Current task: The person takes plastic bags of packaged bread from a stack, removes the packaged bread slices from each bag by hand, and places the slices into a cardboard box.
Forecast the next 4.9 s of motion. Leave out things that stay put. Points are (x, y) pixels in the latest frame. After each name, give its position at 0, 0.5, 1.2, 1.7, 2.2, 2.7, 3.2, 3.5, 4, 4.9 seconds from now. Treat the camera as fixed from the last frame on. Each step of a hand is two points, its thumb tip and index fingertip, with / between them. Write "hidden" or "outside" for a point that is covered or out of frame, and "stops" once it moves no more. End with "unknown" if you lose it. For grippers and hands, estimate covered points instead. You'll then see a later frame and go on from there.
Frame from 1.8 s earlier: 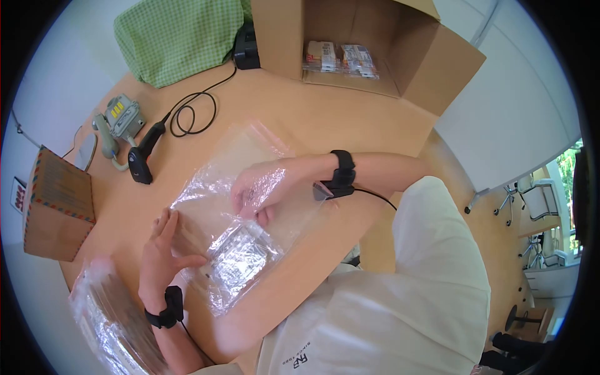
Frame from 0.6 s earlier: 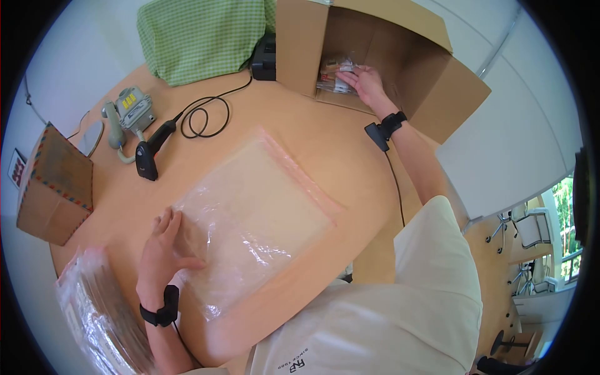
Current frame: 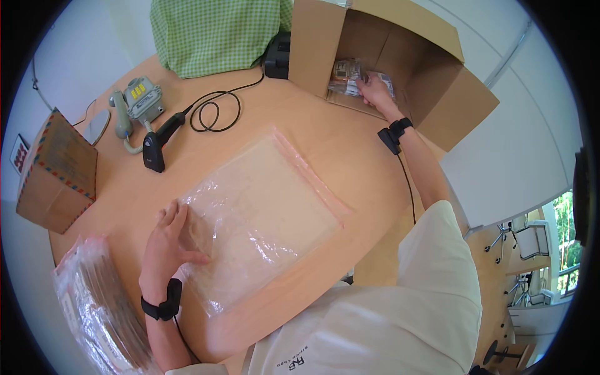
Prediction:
packaged bread slice: (348, 75) (337, 82) stops
clear plastic zip bag: (98, 307) (98, 307) (98, 307) (98, 307) (103, 316) (99, 322) (95, 322) (85, 313) (114, 278) (228, 220)
packaged bread slice: hidden hidden (68, 309) (68, 309) (68, 309) (66, 308) (65, 310) (54, 301) (73, 270) (235, 178)
packaged bread slice: hidden hidden (78, 299) (78, 299) (78, 299) (74, 299) (73, 295) (68, 283) (156, 307) (266, 223)
packaged bread slice: hidden hidden (97, 361) (97, 361) (97, 361) (96, 363) (92, 361) (91, 357) (117, 360) (194, 219)
left hand: (201, 264)/(182, 207) (198, 258)/(180, 211) (168, 284)/(135, 249) (70, 337)/(68, 335) (72, 328)/(77, 338) (67, 325)/(71, 326) (69, 325)/(72, 325) (60, 319)/(60, 314) (71, 305)/(55, 276) (216, 186)/(215, 171)
right hand: (356, 78)/(363, 77) (358, 78)/(369, 77) (267, 214)/(239, 211) (178, 275)/(159, 270) (89, 302)/(105, 302) (86, 306)/(101, 307) (89, 315)/(101, 310) (87, 313)/(98, 308) (187, 347)/(180, 336) (270, 259)/(255, 266)

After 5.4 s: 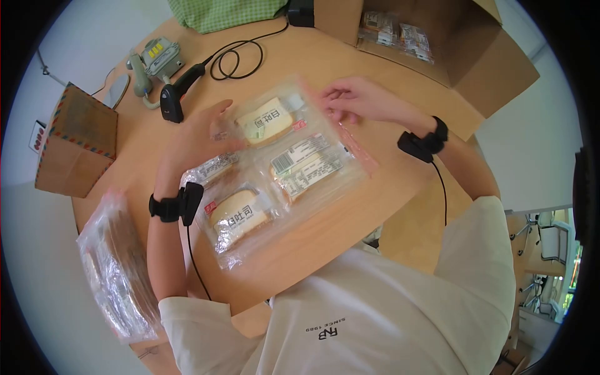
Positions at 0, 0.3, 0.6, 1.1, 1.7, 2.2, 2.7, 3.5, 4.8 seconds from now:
clear plastic zip bag: (265, 171) (272, 172) (271, 172) (274, 171) (274, 169) (273, 170) (272, 171) (270, 176) (278, 169)
packaged bread slice: (264, 122) (264, 122) (265, 125) (354, 55) (426, 30) (414, 33) stops
packaged bread slice: (304, 167) (304, 167) (304, 167) (304, 167) (304, 167) (304, 167) (304, 167) (304, 167) (390, 39)
left hand: (240, 142)/(226, 104) (242, 188)/(229, 121) stops
right hand: (331, 99)/(323, 98) (302, 110)/(304, 104) (289, 112)/(303, 111) (385, 51)/(383, 52) (434, 33)/(436, 34) (429, 36)/(413, 44) (411, 42)/(400, 52) (324, 132)/(312, 118) (422, 41)/(417, 39)

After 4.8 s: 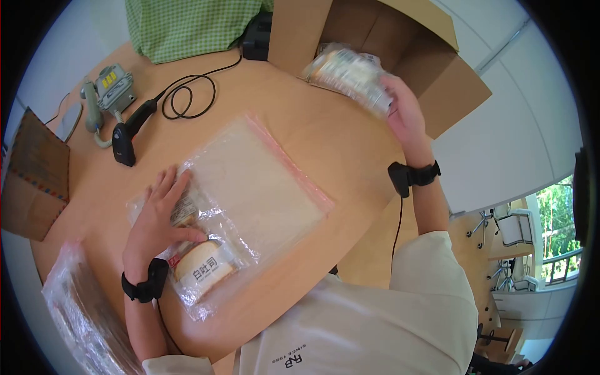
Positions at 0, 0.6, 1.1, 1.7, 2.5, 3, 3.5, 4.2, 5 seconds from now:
clear plastic zip bag: (234, 214) hidden hidden (225, 217) (219, 222) (223, 218) (234, 216) (236, 213) (229, 218)
packaged bread slice: (349, 78) (336, 59) stops
packaged bread slice: (186, 208) (186, 208) (186, 208) (186, 208) (186, 208) (177, 208) (216, 179) (376, 66) (365, 65)
right hand: (381, 78)/(376, 76) (355, 46)/(350, 46) (340, 55)/(334, 58) (311, 88)/(306, 82) (223, 181)/(203, 175) (193, 190)/(196, 195) (225, 153)/(226, 162) (391, 68)/(388, 66) (369, 74)/(355, 80)

